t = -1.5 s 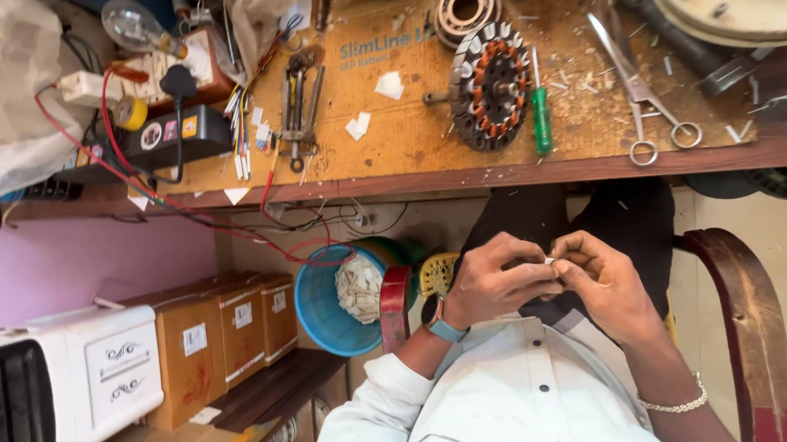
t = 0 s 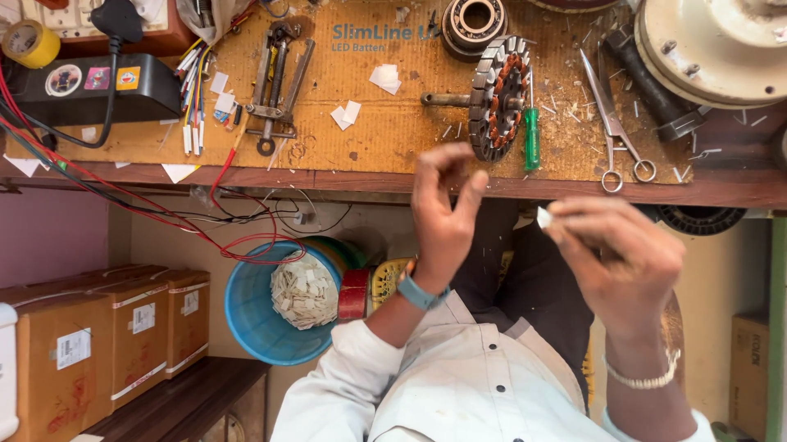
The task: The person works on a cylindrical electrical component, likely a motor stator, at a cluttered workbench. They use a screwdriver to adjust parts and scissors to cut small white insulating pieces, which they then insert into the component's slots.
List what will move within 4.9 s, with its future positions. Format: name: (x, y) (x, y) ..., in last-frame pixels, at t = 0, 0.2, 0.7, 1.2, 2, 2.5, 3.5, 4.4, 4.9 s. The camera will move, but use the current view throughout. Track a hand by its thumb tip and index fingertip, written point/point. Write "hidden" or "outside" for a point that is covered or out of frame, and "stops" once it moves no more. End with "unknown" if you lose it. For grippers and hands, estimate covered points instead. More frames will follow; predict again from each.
green-handled screwdriver: (531, 130) (531, 130) (531, 130) (531, 130) hidden hidden (595, 14) (513, 39) (545, 71)
small white insulating paper piece: (544, 217) (507, 146) (492, 94) (490, 95) (487, 97) hidden hidden hidden hidden
left hand: (483, 173)/(466, 150) (499, 139)/(457, 93) (490, 126)/(472, 72) (490, 132)/(471, 75) (486, 130)/(469, 82) (491, 140)/(466, 85) (495, 137)/(474, 91) (495, 136)/(475, 92) (485, 118)/(473, 89)
right hand: (554, 222)/(560, 221) (516, 147)/(523, 150) (500, 96)/(500, 88) (490, 105)/(498, 95) (501, 102)/(504, 85) (520, 117)/(519, 103) (579, 27)/outside (499, 50)/(525, 19) (519, 75)/(529, 55)

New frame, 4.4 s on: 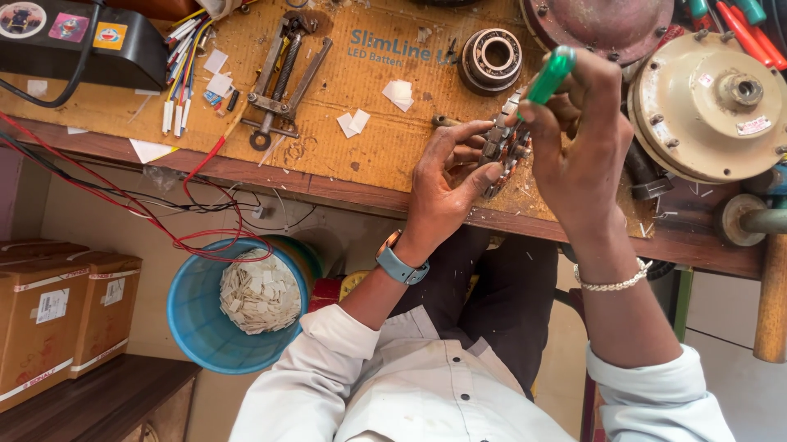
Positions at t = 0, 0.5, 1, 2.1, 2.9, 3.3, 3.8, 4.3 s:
motor stator with copper windings: (507, 141) (507, 140) (510, 130) (504, 125) stops
steel scissors: (661, 180) (661, 180) (661, 180) (661, 180) (641, 253) (602, 310) (540, 325) (498, 331)
green-handled screwdriver: (544, 83) (562, 118) (521, 164) (551, 126) stops
small white insulating paper piece: (359, 120) (359, 120) (359, 120) (415, 183) (441, 237) (473, 293) (476, 282) (489, 293)
left hand: (502, 168)/(490, 123) (495, 149)/(488, 119) (493, 148)/(484, 119) (405, 204)/(401, 171) (425, 232)/(432, 222) (461, 286)/(471, 278) (464, 267)/(469, 261) (477, 274)/(480, 265)
right hand: (530, 91)/(560, 69) (539, 116)/(552, 100) (517, 151)/(536, 136) unknown

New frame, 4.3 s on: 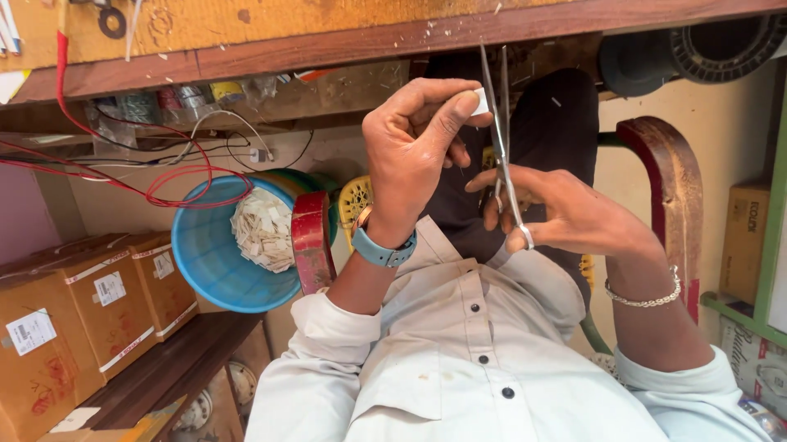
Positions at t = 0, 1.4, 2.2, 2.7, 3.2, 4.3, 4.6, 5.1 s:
steel scissors: (502, 147) (500, 149) (572, 121) outside outside stops
small white insulating paper piece: (480, 102) (501, 111) (489, 98) (502, 119) (520, 119) (569, 143) (563, 136) (548, 109)
left hand: (468, 96)/(473, 85) (496, 97)/(498, 100) (485, 96)/(495, 91) (496, 110)/(497, 108) (507, 115)/(503, 118) (575, 162)/(555, 154) (556, 148)/(530, 153) (542, 120)/(527, 116)
right hand: (501, 255)/(477, 189) (502, 240)/(496, 208) (561, 181)/(569, 146) outside (533, 120)/(527, 93) (568, 143)/(585, 130) (543, 164)/(573, 121) (542, 124)/(565, 105)

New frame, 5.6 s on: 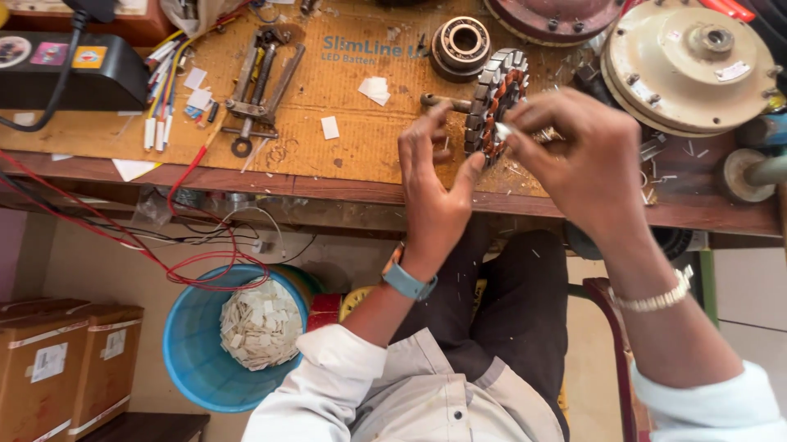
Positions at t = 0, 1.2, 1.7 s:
motor stator with copper windings: (496, 104) (479, 107) (487, 108)
small white insulating paper piece: (502, 130) hidden (486, 114)
left hand: (483, 156)/(451, 108) (477, 142)/(462, 90) (480, 155)/(462, 96)
right hand: (510, 135)/(515, 130) (491, 103)/(498, 99) (495, 121)/(500, 101)

